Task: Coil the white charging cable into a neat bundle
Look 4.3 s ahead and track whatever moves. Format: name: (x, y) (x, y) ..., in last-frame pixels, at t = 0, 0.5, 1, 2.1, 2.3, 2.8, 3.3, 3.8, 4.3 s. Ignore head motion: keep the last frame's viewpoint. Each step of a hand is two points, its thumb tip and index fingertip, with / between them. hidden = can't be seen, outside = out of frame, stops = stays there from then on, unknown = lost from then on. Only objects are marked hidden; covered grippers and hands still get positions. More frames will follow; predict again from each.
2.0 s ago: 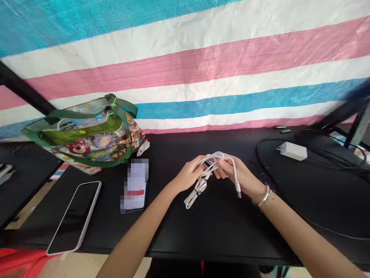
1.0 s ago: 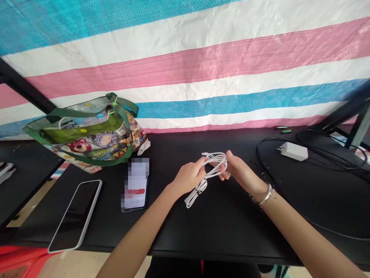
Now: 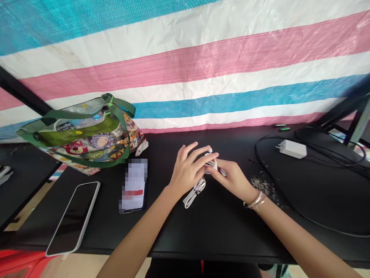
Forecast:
white charging cable: (210, 162) (211, 161) (211, 157) (213, 158) (213, 157) (209, 162) (208, 162) (220, 152) (218, 152)
left hand: (203, 162)/(215, 154) (205, 159)/(208, 160) (202, 155)/(207, 155) (201, 163)/(197, 159) (199, 162)/(199, 165) (197, 162)/(201, 161) (196, 157)/(197, 158) (202, 157)/(202, 159) (200, 156)/(202, 154)
right hand: (204, 166)/(211, 176) (205, 163)/(215, 171) (211, 156)/(213, 163) (211, 162)/(214, 168) (209, 166)/(212, 171) (204, 176)/(207, 180) (205, 176)/(208, 178) (224, 152)/(225, 156) (223, 152)/(222, 155)

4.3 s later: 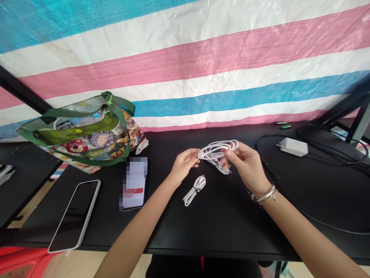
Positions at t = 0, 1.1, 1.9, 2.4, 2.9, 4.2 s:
white charging cable: (219, 150) (214, 151) (214, 154) (204, 163) (206, 160) (211, 163)
left hand: (200, 155)/(202, 153) (200, 154)/(203, 149) (195, 158)/(207, 148) (198, 163)/(211, 157) (201, 159)/(205, 162) (211, 164)/(214, 169)
right hand: (223, 150)/(222, 153) (227, 151)/(220, 157) (220, 151)/(216, 158) (201, 171)/(210, 179) (208, 159)/(212, 166) (217, 158)/(203, 153)

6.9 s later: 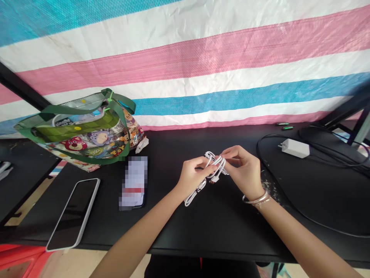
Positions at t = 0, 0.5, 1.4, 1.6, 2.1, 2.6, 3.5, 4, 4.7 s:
white charging cable: (217, 166) (219, 166) (215, 170) (217, 168) (217, 170) (218, 174) (217, 173) (216, 170) (226, 172)
left hand: (221, 167)/(215, 171) (222, 167)/(218, 170) (211, 163)/(213, 173) (209, 161)/(212, 167) (212, 163)/(212, 170) (231, 189)/(222, 167) (215, 182)/(218, 171) (219, 183)/(222, 180) (230, 185)/(237, 174)
right hand: (213, 158)/(223, 162) (214, 156)/(221, 161) (215, 161)/(197, 162) (221, 157)/(204, 159) (220, 161)/(208, 163) (221, 161)/(205, 159) (217, 164)/(208, 168) (211, 175)/(204, 166) (219, 165)/(205, 178)

